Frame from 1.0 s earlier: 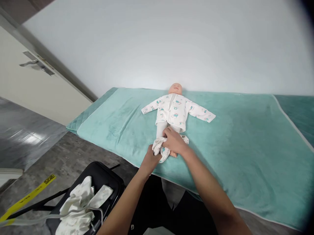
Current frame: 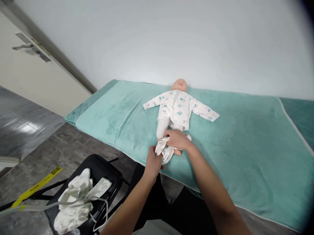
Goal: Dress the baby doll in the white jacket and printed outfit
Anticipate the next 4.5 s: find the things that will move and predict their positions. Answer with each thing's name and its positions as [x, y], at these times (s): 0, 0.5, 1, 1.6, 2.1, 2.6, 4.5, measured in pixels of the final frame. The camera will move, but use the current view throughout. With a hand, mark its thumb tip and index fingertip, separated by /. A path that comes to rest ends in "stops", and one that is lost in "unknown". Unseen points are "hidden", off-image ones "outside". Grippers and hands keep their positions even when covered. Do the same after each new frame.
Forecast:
white printed baby pants: [165, 149] [165, 150] [163, 142] [164, 140] [165, 140] [166, 136] [167, 135]
left hand: [164, 154]/[161, 147] [164, 149]/[162, 144] [156, 144]/[159, 134] [162, 142]/[163, 141] [159, 140]/[159, 133] [161, 143]/[158, 131] [151, 112]/[152, 114]
right hand: [166, 142]/[167, 140] [165, 146]/[167, 144] [163, 143]/[164, 138] [164, 137]/[164, 139] [168, 138]/[164, 137] [169, 140]/[164, 131] [207, 120]/[205, 123]

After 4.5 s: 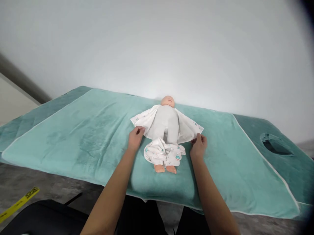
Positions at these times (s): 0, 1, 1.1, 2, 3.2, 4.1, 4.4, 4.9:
white printed baby pants: [164, 153] [162, 154] [162, 153] [163, 146] [163, 143] [162, 141] [162, 142] [163, 139]
left hand: [145, 129]/[145, 130] [152, 144]/[149, 147] [152, 142]/[150, 144] [152, 134]/[150, 135] [153, 132]/[152, 127] [154, 123]/[154, 119] [155, 120]/[153, 121] [157, 113]/[155, 113]
right hand: [199, 134]/[197, 137] [176, 151]/[176, 149] [176, 153]/[177, 152] [176, 130]/[176, 125] [174, 132]/[174, 128] [177, 126]/[179, 124] [177, 125]/[177, 124] [175, 117]/[178, 119]

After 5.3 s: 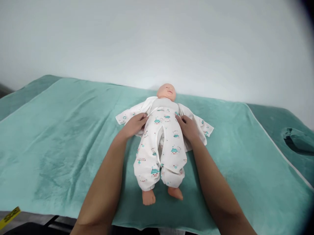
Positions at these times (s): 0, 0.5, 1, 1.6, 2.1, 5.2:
white printed baby pants: [160, 147] [161, 151] [159, 148] [160, 146] [159, 146] [161, 137]
left hand: [151, 119]/[146, 124] [148, 133]/[151, 127] [148, 125]/[150, 119] [151, 118]/[143, 120] [149, 115]/[151, 111] unknown
right hand: [177, 117]/[180, 125] [179, 128]/[179, 127] [181, 129]/[182, 128] [178, 126]/[183, 124] [182, 121]/[180, 117] [181, 115]/[181, 112]

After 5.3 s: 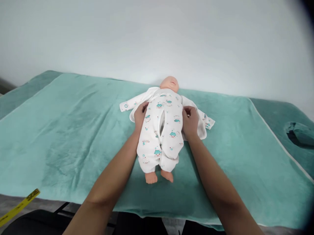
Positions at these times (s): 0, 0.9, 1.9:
white printed baby pants: [161, 131] [165, 138] [166, 140]
baby doll: [164, 116] [168, 129] [168, 129]
left hand: [150, 106]/[152, 103] [125, 183]/[124, 174] [167, 188]/[174, 175]
right hand: [183, 111]/[183, 109] [166, 175]/[164, 174] [177, 178]/[172, 170]

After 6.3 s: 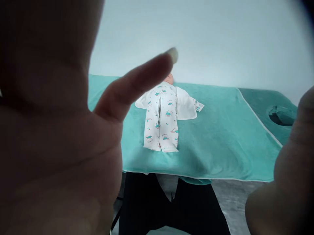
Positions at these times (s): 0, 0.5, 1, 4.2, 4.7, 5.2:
white printed baby jacket: [175, 102] [175, 102] [175, 102] [167, 102] [168, 102] [165, 102]

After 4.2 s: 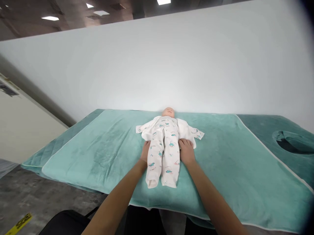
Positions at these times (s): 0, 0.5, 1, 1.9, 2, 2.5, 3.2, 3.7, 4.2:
right hand: [182, 147]/[177, 142] [196, 153]/[189, 153] [195, 138]/[198, 142] [193, 141]/[191, 139] [190, 140]/[187, 138] [165, 153]/[164, 147] [181, 146]/[180, 145] [183, 147]/[181, 148] [168, 122]/[170, 124]

